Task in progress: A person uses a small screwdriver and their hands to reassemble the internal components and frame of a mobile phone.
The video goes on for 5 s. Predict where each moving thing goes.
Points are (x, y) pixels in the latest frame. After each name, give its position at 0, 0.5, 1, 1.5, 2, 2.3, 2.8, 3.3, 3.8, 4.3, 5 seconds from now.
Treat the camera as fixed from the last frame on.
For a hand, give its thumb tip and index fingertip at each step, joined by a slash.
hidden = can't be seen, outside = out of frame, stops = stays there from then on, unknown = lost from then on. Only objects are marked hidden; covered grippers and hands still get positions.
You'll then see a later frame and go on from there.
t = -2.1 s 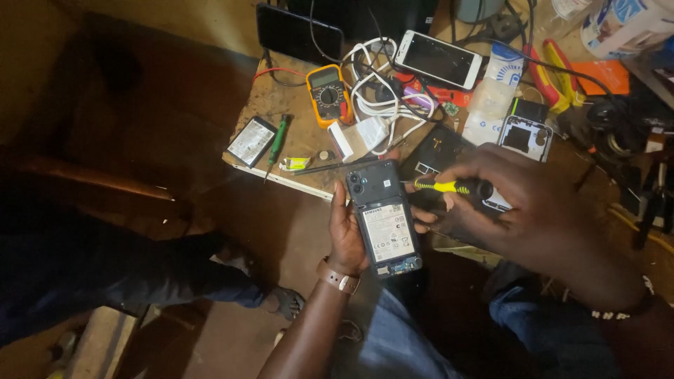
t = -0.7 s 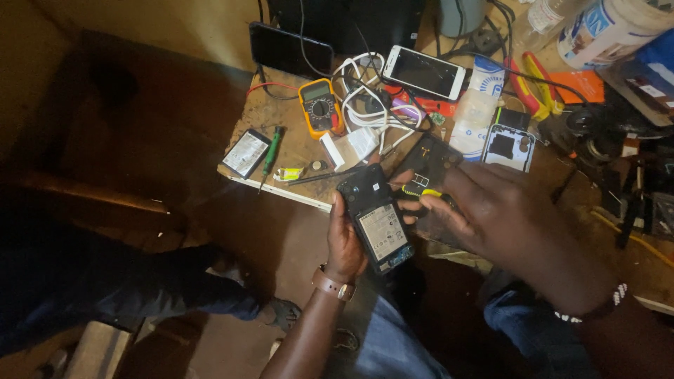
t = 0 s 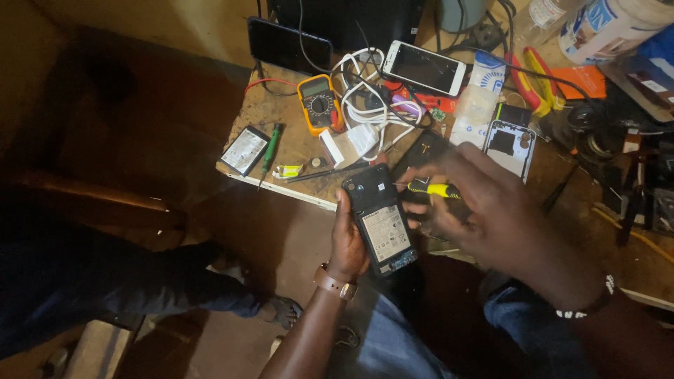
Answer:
opened black phone with exposed battery: (380, 221) (383, 222) (381, 221) (382, 213) (390, 204) (387, 205) (394, 210) stops
yellow and black screwdriver: (437, 189) (437, 187) (439, 187) (445, 181) (454, 168) (451, 168) (456, 170) stops
left hand: (338, 191)/(383, 157) (343, 193)/(411, 186) (341, 193)/(387, 182) (353, 198)/(346, 177) (358, 176)/(414, 171) (354, 175)/(411, 173) (364, 181)/(421, 178) (363, 178)/(420, 176) (365, 183)/(420, 185) (365, 180)/(423, 180) (366, 181)/(427, 180)
right hand: (431, 208)/(414, 172) (434, 184)/(425, 167) (433, 206)/(411, 166) (449, 193)/(431, 154) (443, 179)/(443, 163) (439, 173)/(425, 140) (451, 176)/(435, 139) (452, 180)/(434, 149) (453, 179)/(441, 145) (441, 172)/(440, 158) (448, 173)/(443, 157)

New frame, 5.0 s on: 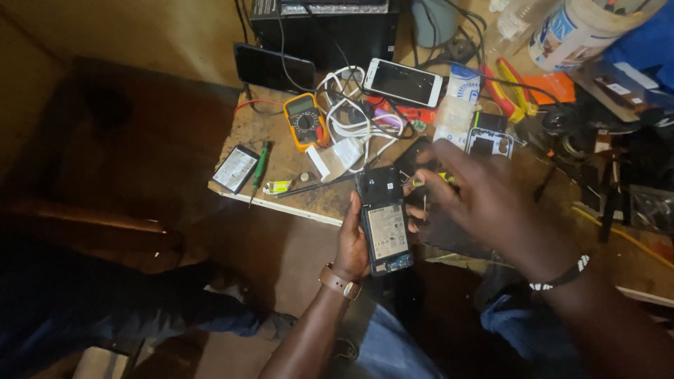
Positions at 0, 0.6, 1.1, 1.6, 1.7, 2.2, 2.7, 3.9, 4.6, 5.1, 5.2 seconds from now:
opened black phone with exposed battery: (384, 221) (384, 221) (378, 217) (336, 200) (326, 195) (329, 196) (337, 197) (387, 224) stops
yellow and black screwdriver: (436, 179) (437, 179) (432, 180) (444, 157) (448, 157) (412, 184) (406, 184) (444, 160) (409, 176) stops
left hand: (353, 193)/(412, 189) (352, 193)/(411, 189) (347, 191)/(405, 184) (299, 183)/(348, 170) (285, 181)/(312, 142) (290, 183)/(314, 147) (302, 186)/(331, 155) (354, 192)/(402, 172) (360, 195)/(418, 197) (361, 195)/(416, 190) (361, 195)/(416, 190)
right hand: (427, 181)/(422, 167) (426, 185)/(421, 166) (425, 196)/(405, 161) (438, 170)/(425, 153) (444, 168)/(437, 152) (417, 191)/(407, 181) (413, 191)/(404, 174) (448, 148)/(447, 157) (412, 178)/(409, 178) stops

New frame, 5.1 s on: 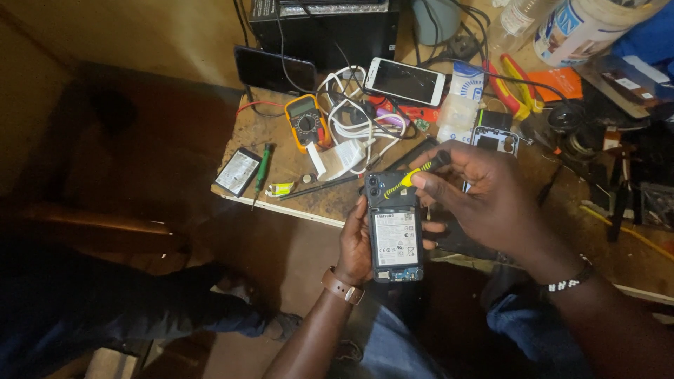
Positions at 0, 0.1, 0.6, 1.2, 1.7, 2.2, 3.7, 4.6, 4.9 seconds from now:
yellow and black screwdriver: (411, 178) (411, 178) (411, 178) (412, 177) (409, 178) (407, 181) (411, 204) stops
left hand: (363, 197)/(419, 192) (363, 197)/(419, 192) (363, 201)/(419, 194) (365, 202)/(425, 201) (367, 201)/(425, 204) (367, 201)/(423, 206) (376, 210)/(385, 192) stops
right hand: (415, 181)/(412, 176) (416, 182)/(411, 178) (416, 180)/(414, 174) (418, 180)/(414, 176) (416, 182)/(413, 174) (411, 185)/(410, 178) (422, 220)/(386, 188) (409, 224)/(385, 184) (404, 225)/(381, 180)

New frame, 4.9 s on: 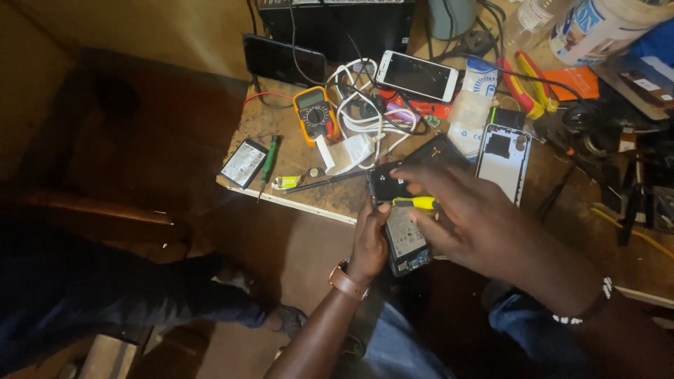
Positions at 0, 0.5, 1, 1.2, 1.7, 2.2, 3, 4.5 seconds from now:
opened black phone with exposed battery: (399, 220) (404, 223) (405, 222) (402, 221) (404, 223) (408, 225) (405, 225) (352, 199)
yellow and black screwdriver: (422, 202) (424, 202) (430, 199) (426, 204) (426, 202) (427, 204) (428, 199) (421, 184)
left hand: (386, 204)/(397, 187) (390, 208)/(402, 192) (392, 205)/(407, 193) (387, 205)/(397, 187) (391, 205)/(403, 188) (398, 208)/(407, 190) (396, 210)/(406, 191) (328, 196)/(376, 166)
right hand: (415, 222)/(394, 176) (418, 209)/(409, 185) (431, 214)/(418, 193) (409, 221)/(398, 184) (430, 220)/(399, 182) (432, 218)/(393, 181) (411, 210)/(409, 176) (426, 188)/(421, 184)

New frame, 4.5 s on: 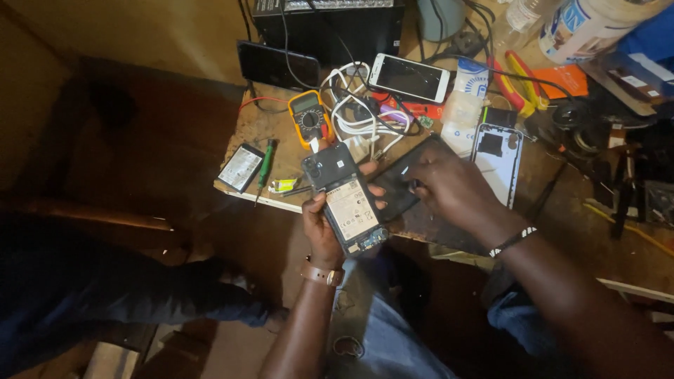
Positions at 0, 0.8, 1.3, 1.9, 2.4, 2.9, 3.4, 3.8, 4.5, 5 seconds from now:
opened black phone with exposed battery: (345, 200) (341, 199) (338, 199) (317, 194) (308, 192) (306, 191) (318, 194) (372, 218) stops
yellow and black screwdriver: (414, 184) (420, 172) (404, 182) (437, 149) (402, 177) (398, 178) (424, 163) (462, 145) (450, 154) (450, 156)
left hand: (321, 198)/(369, 167) (319, 196)/(364, 163) (314, 195)/(356, 164) (284, 188)/(332, 153) (285, 188)/(291, 141) (281, 189)/(284, 141) (284, 192)/(330, 152) (361, 215)/(403, 171) (354, 214)/(402, 171) (355, 217)/(403, 174)
right hand: (419, 187)/(414, 184) (422, 178)/(416, 167) (400, 184)/(402, 185) (433, 150)/(439, 149) (407, 175)/(400, 166) (402, 181)/(395, 169) (434, 155)/(428, 152) (472, 129)/(465, 141) (456, 142)/(451, 147) (454, 142)/(452, 144)

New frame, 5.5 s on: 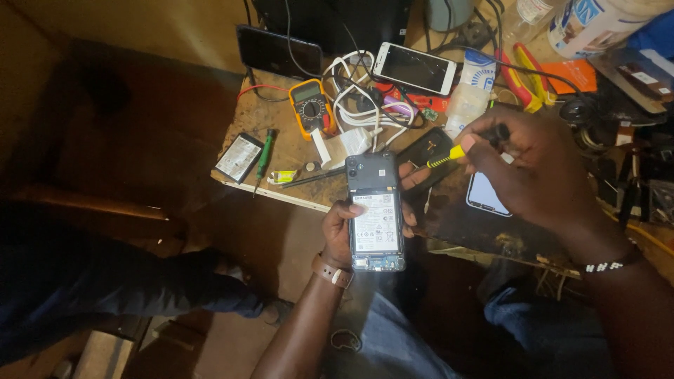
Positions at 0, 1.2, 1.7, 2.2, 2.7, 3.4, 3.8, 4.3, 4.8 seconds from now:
yellow and black screwdriver: (457, 153) (445, 167) (443, 168) (439, 171) (429, 185) (423, 188) (432, 181) (428, 184) (432, 180)
left hand: (360, 210)/(409, 167) (378, 218)/(398, 158) (378, 217)/(400, 158) (379, 216)/(409, 181) (377, 214)/(390, 155) (377, 210)/(374, 198) (377, 210)/(375, 203) (372, 210)/(370, 206) (377, 210)/(388, 149)
right hand: (462, 139)/(460, 143) (453, 160)/(448, 157) (447, 161)/(445, 161) (443, 176)/(439, 165) (429, 195)/(435, 186) (422, 198)/(401, 163) (433, 189)/(426, 156) (420, 202)/(400, 162) (427, 185)/(421, 143)

